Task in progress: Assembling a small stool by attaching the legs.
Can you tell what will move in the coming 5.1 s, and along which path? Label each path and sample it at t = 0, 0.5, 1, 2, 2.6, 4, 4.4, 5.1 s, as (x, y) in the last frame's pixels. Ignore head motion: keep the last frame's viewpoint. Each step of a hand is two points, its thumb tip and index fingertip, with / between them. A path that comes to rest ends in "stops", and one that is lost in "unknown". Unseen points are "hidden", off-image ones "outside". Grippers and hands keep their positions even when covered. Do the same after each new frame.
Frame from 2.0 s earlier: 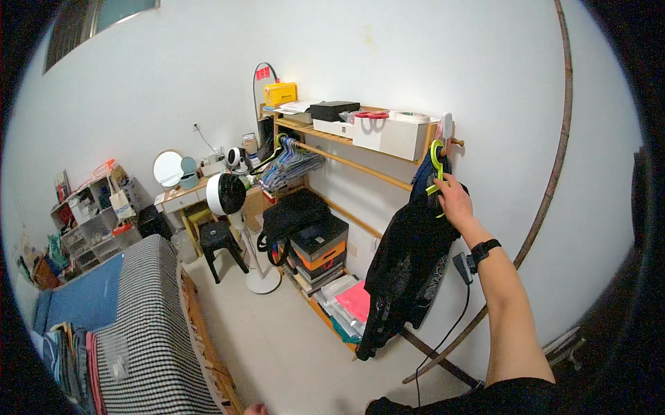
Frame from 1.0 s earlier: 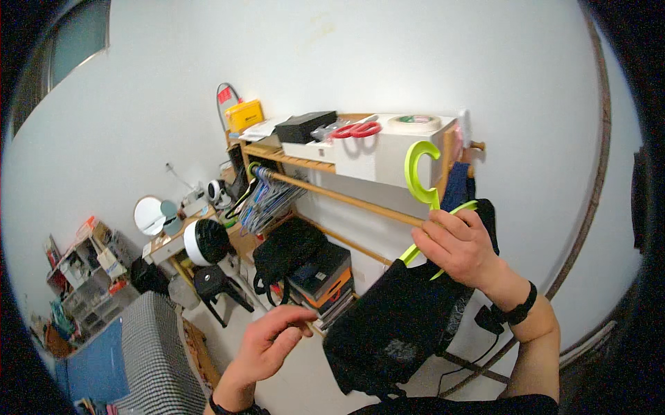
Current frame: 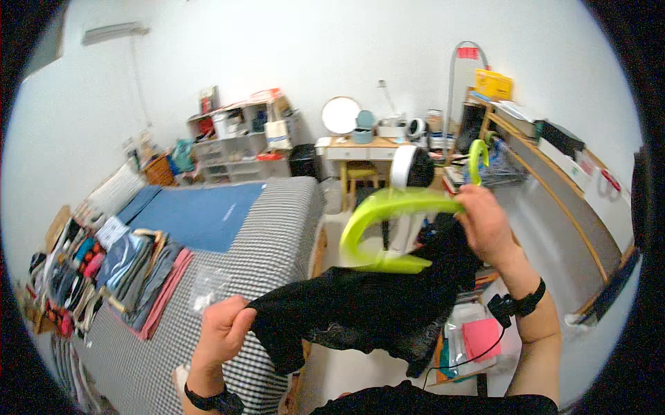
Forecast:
lime green plastic hanger: (442, 207) (394, 169) (480, 253) (492, 203) (508, 192) hidden hidden hidden
black printed T-shirt: (364, 309) (183, 354) hidden hidden hidden (211, 395) (231, 379) (225, 382)
left hand: (255, 313)/(247, 322) (67, 308)/(80, 307) (164, 247)/(156, 238) (451, 211)/(454, 214) (485, 195)/(485, 197) outside outside (240, 398)/(228, 401)
right hand: (461, 212)/(463, 197) (401, 169)/(404, 161) (492, 249)/(493, 239) (533, 272)/(530, 257) (527, 316)/(535, 309) (230, 387)/(223, 382) (260, 336)/(256, 336) (236, 308)/(242, 300)

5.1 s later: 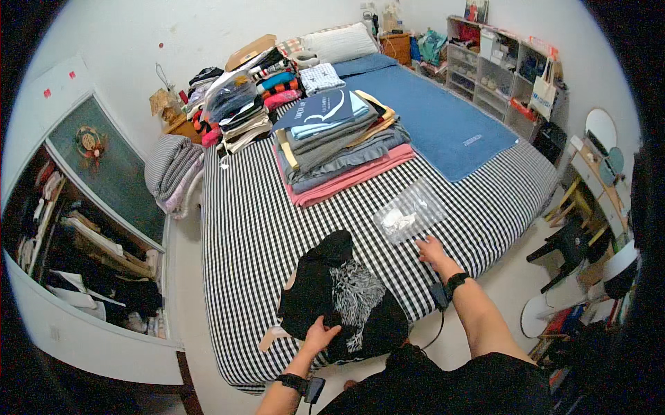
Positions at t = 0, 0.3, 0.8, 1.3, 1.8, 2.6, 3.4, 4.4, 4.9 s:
black printed T-shirt: (341, 301) (338, 298) (336, 298) (357, 291) (381, 301) (328, 290) (344, 294) (368, 292) (373, 294)
clear plastic bag of small parts: (407, 213) (403, 212) (452, 198) stops
left hand: (338, 327)/(323, 317) (336, 320)/(333, 320) (294, 293)/(297, 288) (383, 321)/(389, 310) (308, 313)/(304, 307) (264, 291)/(256, 290) (287, 319)/(277, 318) (316, 330)/(308, 323) (309, 315)/(302, 308)
right hand: (418, 243)/(426, 238) (426, 219)/(426, 223) (460, 226)/(459, 230) (418, 284)/(419, 281) (462, 265)/(455, 257) (421, 264)/(419, 265) (425, 254)/(421, 255) (473, 237)/(467, 238) (473, 241)/(465, 243)

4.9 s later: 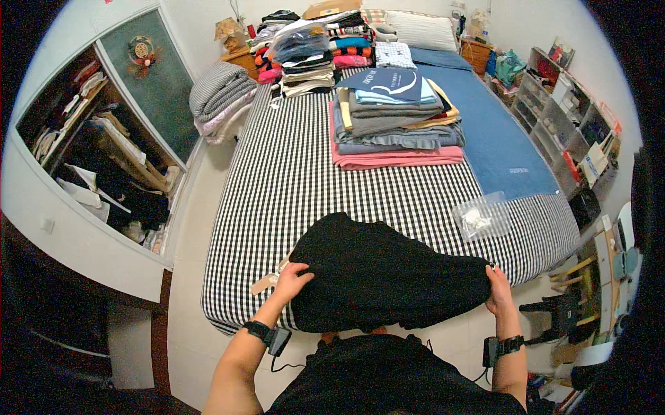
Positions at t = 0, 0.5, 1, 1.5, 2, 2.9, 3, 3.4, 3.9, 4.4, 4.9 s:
black printed T-shirt: (379, 278) (367, 270) (379, 269) (368, 194) (393, 238) (379, 141) (385, 162) (367, 269) (369, 257) (364, 245) (368, 248)
left hand: (310, 276)/(306, 267) (283, 280)/(282, 282) (221, 243)/(217, 221) (195, 138)/(195, 120) (265, 213)/(275, 214) (200, 122)/(208, 120) (218, 179)/(224, 177) (259, 324)/(261, 319) (257, 290)/(249, 292) (287, 263)/(273, 252) (284, 267)/(275, 265)
right hand: (488, 265)/(480, 264) (465, 248)/(459, 249) (526, 190)/(516, 189) (536, 139)/(526, 137) (504, 178)/(502, 178) (531, 125)/(529, 127) (527, 173)/(526, 174) (477, 309)/(479, 308) (488, 272)/(489, 272) (439, 249)/(446, 231) (448, 262)/(463, 249)

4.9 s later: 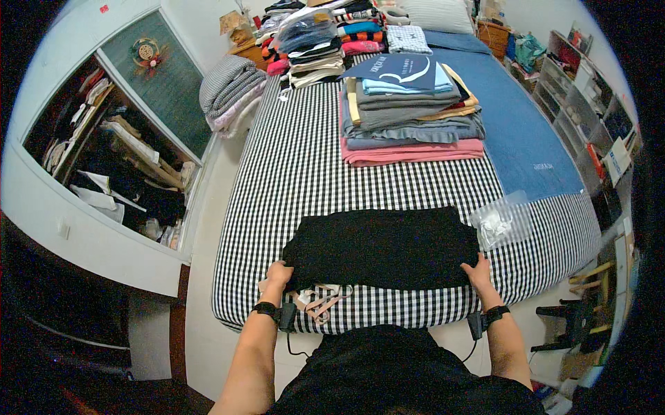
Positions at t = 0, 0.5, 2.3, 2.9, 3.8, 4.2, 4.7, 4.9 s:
black printed T-shirt: (379, 249) (384, 247) (374, 249) (372, 243) (265, 212) stops
beige bra: (317, 299) (317, 299) (317, 299) (317, 299) (327, 263) (327, 260) (328, 234) (342, 257)
left hand: (292, 268)/(284, 265) (290, 235)/(290, 231) (352, 255)/(345, 247) (358, 248)/(346, 235) (274, 254)/(267, 244) (298, 261)/(301, 255) (303, 236)/(303, 220) (323, 245)/(340, 230)
right hand: (463, 267)/(480, 253) (460, 271)/(468, 269) (402, 269)/(415, 255) (396, 261)/(402, 249) (348, 246)/(360, 231) (344, 246)/(348, 241) (357, 228)/(359, 206) (373, 242)/(370, 220)

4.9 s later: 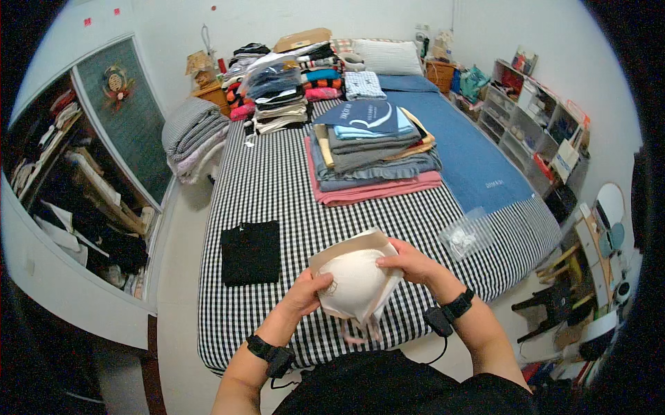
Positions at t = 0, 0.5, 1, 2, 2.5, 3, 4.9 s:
beige bra: (354, 278) (353, 218) (360, 286) (207, 216) (247, 257) (250, 251) (263, 255)
clear plastic bag of small parts: (465, 236) (465, 236) (465, 236) (465, 236) (465, 236) (465, 236) (409, 310)
left hand: (332, 272)/(339, 259) (332, 222)/(331, 213) (329, 271)/(334, 265) (183, 218)/(192, 210) (234, 255)/(225, 253) (270, 272)/(265, 258) (402, 292)/(399, 296)
right hand: (378, 261)/(367, 246) (389, 258)/(375, 266) (367, 257)/(352, 266) (338, 263)/(331, 272) (430, 276)/(426, 280) (419, 277)/(416, 281) (422, 341)/(421, 338)

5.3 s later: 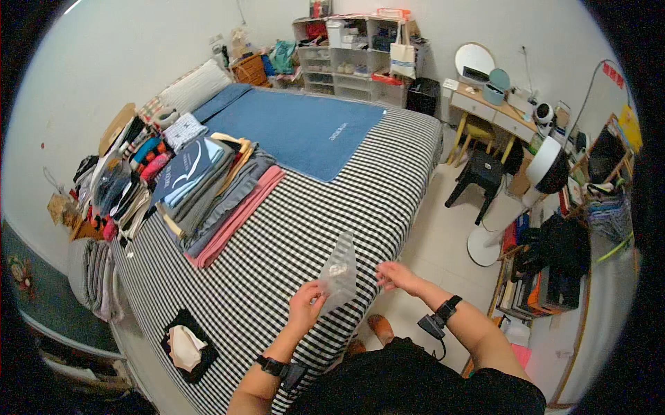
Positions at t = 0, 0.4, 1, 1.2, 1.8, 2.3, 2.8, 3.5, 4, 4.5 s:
clear plastic bag of small parts: (338, 274) (358, 282) (427, 247) (440, 248) (475, 251) (483, 223) (497, 215) (522, 233) (542, 256) (568, 275)
left hand: (325, 296)/(326, 290) (342, 301)/(341, 297) (423, 241)/(414, 244) (444, 241)/(439, 243) (476, 237)/(477, 231) (479, 195)/(479, 196) (490, 197)/(492, 195) (522, 210)/(526, 213) (552, 227)/(554, 235) (573, 246)/(573, 253)
right hand: (378, 276)/(375, 275) (383, 269)/(384, 269) (448, 239)/(449, 235) (478, 237)/(477, 237) (507, 247)/(507, 246) (504, 241)/(506, 238) (521, 224)/(523, 222) (547, 235)/(545, 231) (564, 261)/(560, 262) (587, 288)/(585, 283)

